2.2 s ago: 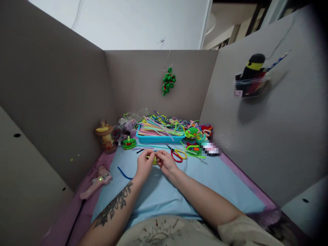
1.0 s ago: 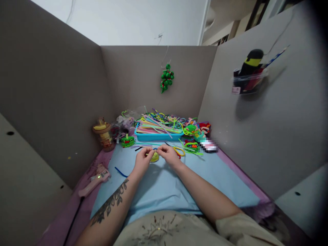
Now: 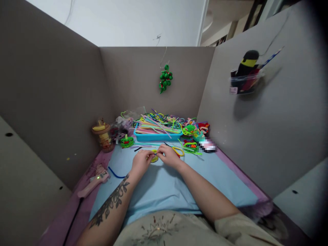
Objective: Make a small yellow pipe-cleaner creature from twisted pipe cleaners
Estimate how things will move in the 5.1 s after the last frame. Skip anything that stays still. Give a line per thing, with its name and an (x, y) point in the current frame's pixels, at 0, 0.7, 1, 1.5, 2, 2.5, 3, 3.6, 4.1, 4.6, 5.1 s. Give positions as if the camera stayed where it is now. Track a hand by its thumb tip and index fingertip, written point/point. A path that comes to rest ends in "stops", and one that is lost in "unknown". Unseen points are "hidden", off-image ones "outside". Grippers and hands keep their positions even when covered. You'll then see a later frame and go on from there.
dark blue pipe cleaner: (122, 177) (125, 175) (124, 176) (123, 176) (124, 176) (122, 176) (125, 173) (124, 173) (127, 172) (125, 172) (127, 168)
left hand: (153, 156)/(155, 155) (152, 152)/(153, 154) (149, 152)/(150, 155) (151, 152)/(151, 155) (149, 151)/(149, 155) (147, 151)/(147, 154) (152, 155)/(153, 157) stops
right hand: (158, 154)/(156, 156) (156, 152)/(155, 154) (154, 152)/(154, 155) (156, 151)/(154, 150) (154, 154)/(152, 154) (153, 155)/(149, 150) (156, 155)/(152, 151) (157, 152)/(156, 154) (155, 152)/(156, 152) (155, 152)/(154, 151) (158, 152)/(156, 154)

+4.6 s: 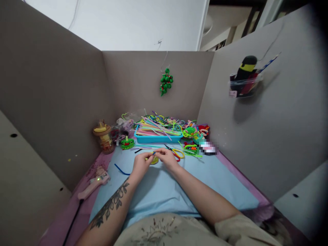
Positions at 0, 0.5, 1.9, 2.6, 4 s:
dark blue pipe cleaner: (126, 174) (127, 169) (126, 175) (125, 176) (144, 178)

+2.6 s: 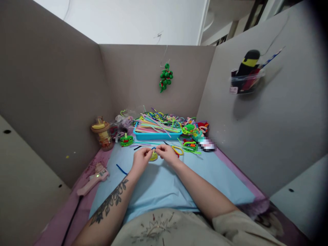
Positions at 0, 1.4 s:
dark blue pipe cleaner: (124, 172) (143, 175)

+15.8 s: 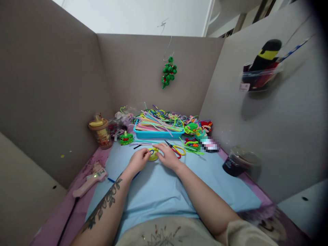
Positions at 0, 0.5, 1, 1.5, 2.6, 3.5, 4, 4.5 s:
dark blue pipe cleaner: (135, 176) (113, 181) (126, 166) (144, 132) (162, 127) (159, 131) (163, 132) (165, 131)
left hand: (151, 153)/(149, 157) (152, 155)/(152, 157) (153, 156)/(153, 156) (153, 152)/(155, 151) (154, 154)/(155, 156) (155, 154)/(156, 154) (156, 153)/(155, 157) (157, 153)/(157, 155)
right hand: (159, 152)/(154, 146) (156, 155)/(153, 152) (158, 153)/(155, 156) (156, 147)/(158, 149) (157, 152)/(158, 151) (158, 151)/(162, 154) (157, 149)/(161, 152) (157, 148)/(159, 151)

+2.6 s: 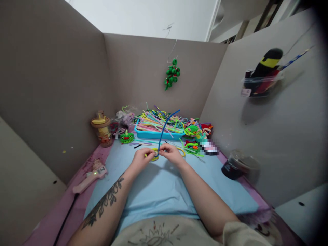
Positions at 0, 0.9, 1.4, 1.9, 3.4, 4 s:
dark blue pipe cleaner: (163, 128) (160, 131) (165, 133) (167, 131) (149, 128) (165, 134)
red and yellow handled scissors: (180, 152) (180, 152) (180, 152) (180, 152) (162, 151) (160, 155)
left hand: (155, 154)/(155, 156) (156, 154)/(157, 154) (157, 153)/(156, 157) (158, 153)/(157, 155) (141, 141)/(141, 147) (149, 147)/(149, 150)

